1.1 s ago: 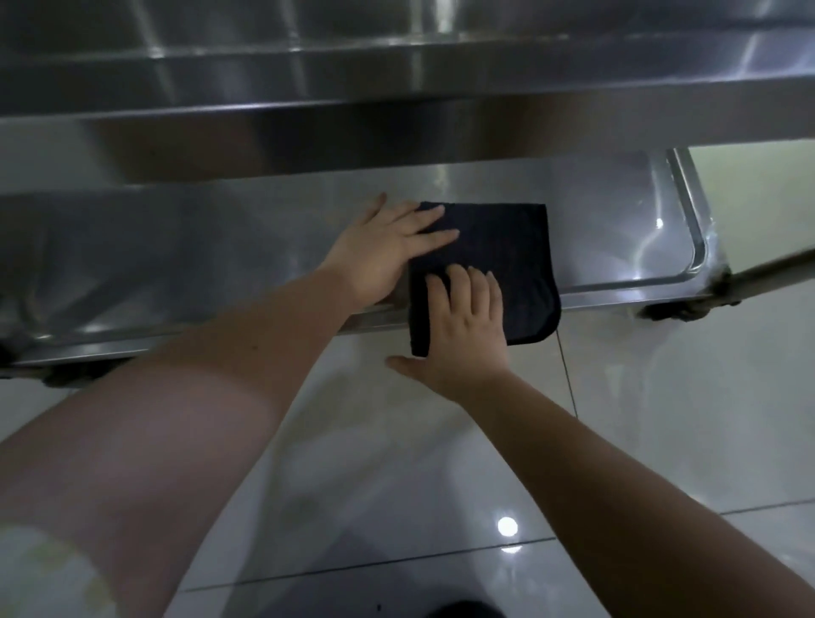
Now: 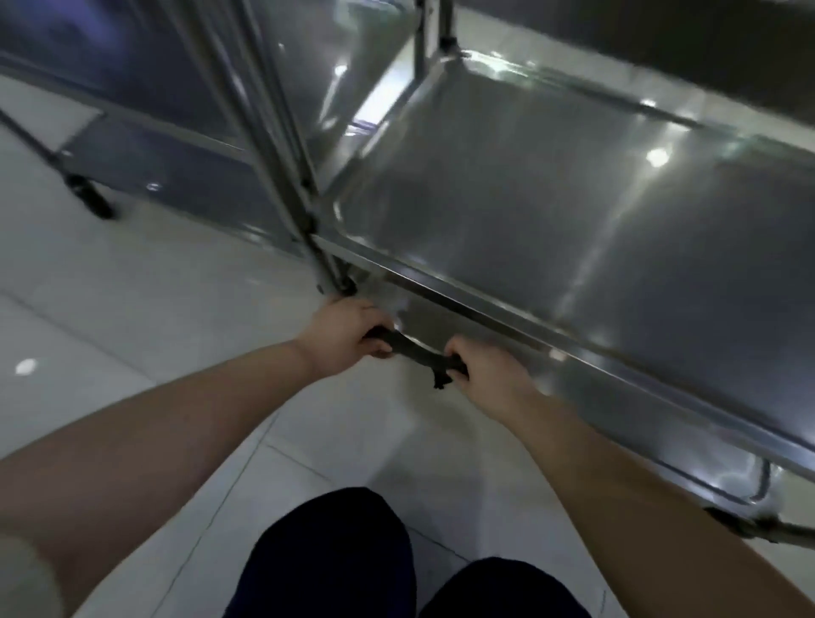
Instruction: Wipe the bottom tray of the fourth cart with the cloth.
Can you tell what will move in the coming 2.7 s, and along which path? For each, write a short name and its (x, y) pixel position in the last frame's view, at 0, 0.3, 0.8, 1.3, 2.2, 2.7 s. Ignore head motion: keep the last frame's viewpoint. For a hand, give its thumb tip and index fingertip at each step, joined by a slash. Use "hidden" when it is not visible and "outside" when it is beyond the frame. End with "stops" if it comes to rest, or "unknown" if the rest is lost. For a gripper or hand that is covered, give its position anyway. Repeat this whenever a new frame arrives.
dark folded cloth: (419, 353) (217, 313) hidden hidden hidden outside
left hand: (390, 343)/(393, 326) (149, 258)/(162, 244) unknown
right hand: (449, 369)/(445, 354) (300, 294)/(281, 274) unknown

